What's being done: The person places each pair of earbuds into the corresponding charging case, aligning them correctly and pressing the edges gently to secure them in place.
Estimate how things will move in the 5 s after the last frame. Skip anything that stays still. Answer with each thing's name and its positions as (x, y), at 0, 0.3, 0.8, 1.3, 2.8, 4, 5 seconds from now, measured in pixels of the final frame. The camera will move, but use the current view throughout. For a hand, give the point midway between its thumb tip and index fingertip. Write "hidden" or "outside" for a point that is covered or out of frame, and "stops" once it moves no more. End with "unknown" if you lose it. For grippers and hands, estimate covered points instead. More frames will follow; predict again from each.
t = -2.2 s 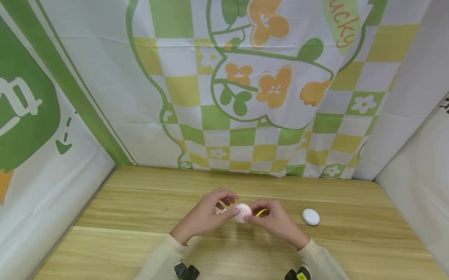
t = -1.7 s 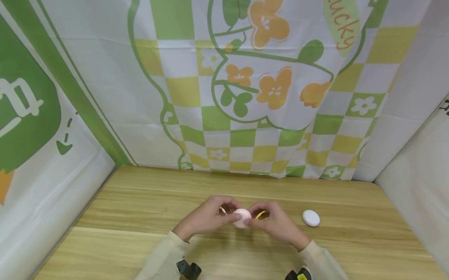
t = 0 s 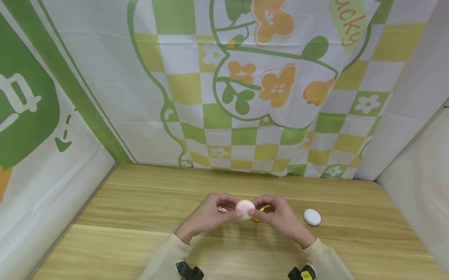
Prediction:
pink round charging case: (245, 209) (245, 209) (245, 209) (245, 209) (226, 196) (204, 192) (215, 193)
pink earbud: (226, 212) (226, 212) (226, 212) (226, 212) (226, 212) (226, 212) (234, 208)
left hand: (236, 209) (236, 209) (236, 209) (235, 209) (216, 199) (194, 194) (206, 196)
right hand: (242, 208) (242, 208) (242, 206) (242, 204) (241, 206) (222, 210) (231, 207)

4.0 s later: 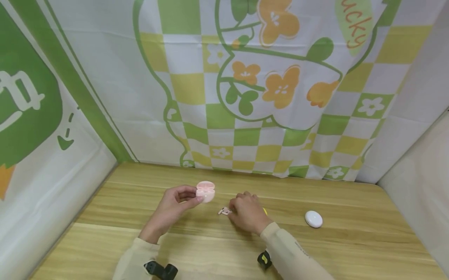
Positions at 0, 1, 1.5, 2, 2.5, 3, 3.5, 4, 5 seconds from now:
pink round charging case: (206, 192) (217, 193) (226, 195) (236, 200) (238, 201) (240, 203) (241, 205) stops
pink earbud: (227, 212) (236, 209) (249, 211) (263, 211) (266, 207) (267, 205) (267, 204) stops
left hand: (196, 194) (208, 196) (215, 198) (226, 202) (227, 203) (229, 205) (231, 206) stops
right hand: (223, 211) (233, 208) (245, 210) (257, 209) (259, 204) (260, 200) stops

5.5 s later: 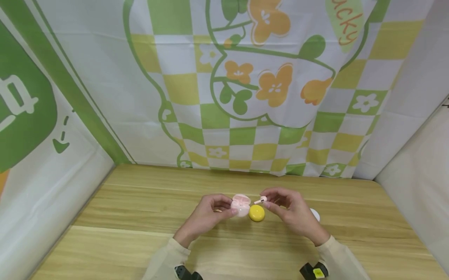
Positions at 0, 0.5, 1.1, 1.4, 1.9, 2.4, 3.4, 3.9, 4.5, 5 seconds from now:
pink earbud: (261, 200) (260, 201) (261, 201) (260, 202) (254, 202) (252, 203) (247, 202) (246, 203) stops
right hand: (255, 199) (255, 199) (255, 199) (253, 200) (247, 200) (243, 203) (239, 202) stops

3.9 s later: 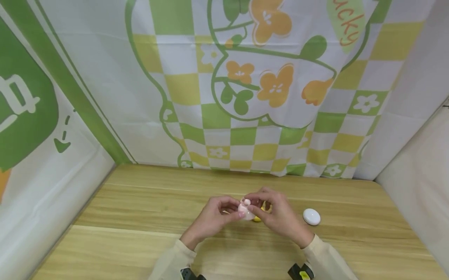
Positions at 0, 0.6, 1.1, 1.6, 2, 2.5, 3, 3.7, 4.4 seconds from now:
pink round charging case: (247, 211) (247, 211) (247, 211) (240, 204) (222, 189) (203, 181) (193, 180) (199, 181) (210, 183)
pink earbud: (247, 203) (246, 204) (245, 205) (238, 200) (218, 186) (199, 178) (190, 177) (195, 178) (206, 181)
pink earbud: hidden hidden hidden hidden (222, 209) (222, 209) (222, 209) (222, 207) (230, 198)
left hand: (238, 209) (239, 209) (239, 208) (232, 203) (212, 190) (194, 182) (185, 181) (191, 183) (201, 185)
right hand: (240, 202) (239, 203) (239, 204) (238, 200) (237, 203) (226, 210) (219, 211) (218, 210) (226, 200)

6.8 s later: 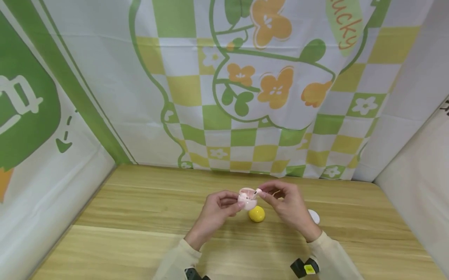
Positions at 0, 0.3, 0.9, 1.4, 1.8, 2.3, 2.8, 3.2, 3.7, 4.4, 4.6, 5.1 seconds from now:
right hand: (252, 190) (251, 191) (247, 194) (248, 194) (253, 189) (251, 189) (250, 195) (245, 195) (244, 196) (242, 201) (241, 202) (238, 203)

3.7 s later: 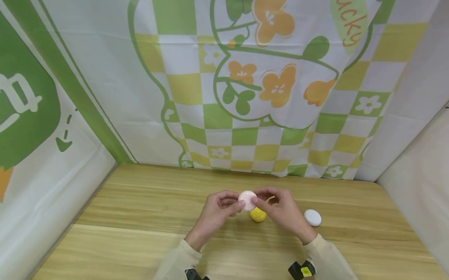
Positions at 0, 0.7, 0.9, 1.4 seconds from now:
right hand: (245, 196) (243, 201) (243, 202) (239, 203)

